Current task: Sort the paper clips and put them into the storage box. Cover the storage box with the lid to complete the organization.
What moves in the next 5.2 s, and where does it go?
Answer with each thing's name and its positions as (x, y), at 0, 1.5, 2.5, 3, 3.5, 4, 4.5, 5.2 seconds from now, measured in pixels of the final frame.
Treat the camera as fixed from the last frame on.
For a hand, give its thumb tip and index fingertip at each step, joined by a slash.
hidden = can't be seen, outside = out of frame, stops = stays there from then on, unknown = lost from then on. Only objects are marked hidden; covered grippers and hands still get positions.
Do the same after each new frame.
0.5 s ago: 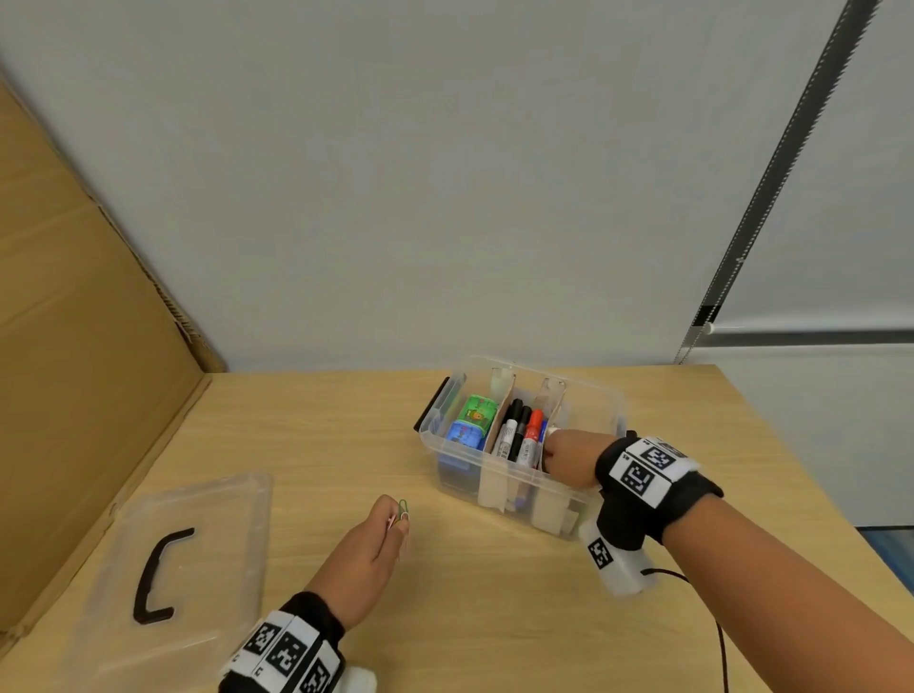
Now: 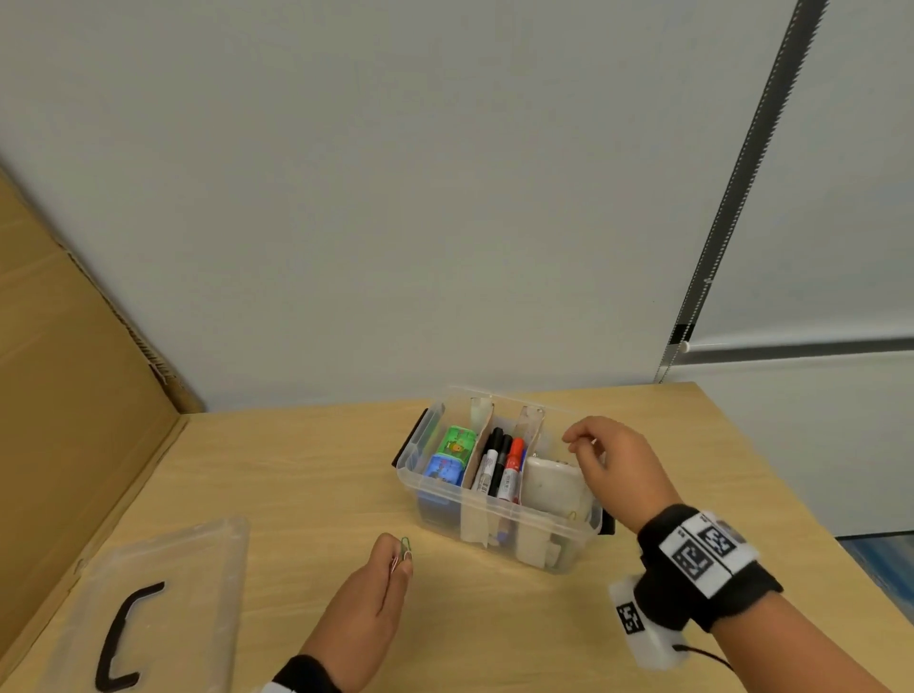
clear plastic lid with black handle: (146, 623) (146, 623) (146, 634) (207, 573) (437, 468) (515, 453) (495, 458) (491, 454)
left hand: (414, 561)/(405, 582) (486, 483)/(487, 456) (90, 614)/(70, 603) (154, 515)/(174, 477) (357, 444)/(301, 393) (439, 433)/(428, 407) (424, 459)/(398, 432) (461, 462)/(378, 425)
right hand: (583, 438)/(563, 438) (588, 465)/(587, 426) (207, 646)/(218, 578) (253, 537)/(323, 433) (547, 432)/(551, 415) (556, 470)/(613, 437) (575, 440)/(584, 409) (519, 443)/(576, 403)

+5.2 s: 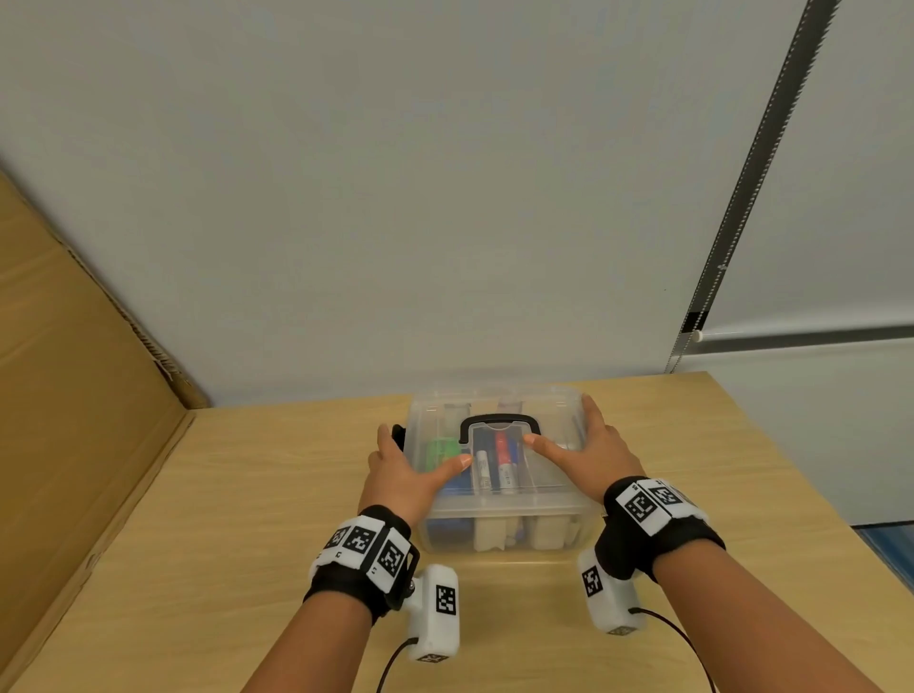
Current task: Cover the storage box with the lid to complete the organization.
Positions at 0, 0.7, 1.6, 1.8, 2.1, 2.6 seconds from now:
left hand: (468, 457)/(383, 420) (474, 454)/(410, 421) (477, 441)/(405, 397) (476, 442)/(404, 396) (474, 441)/(403, 397) (453, 434)/(402, 400)

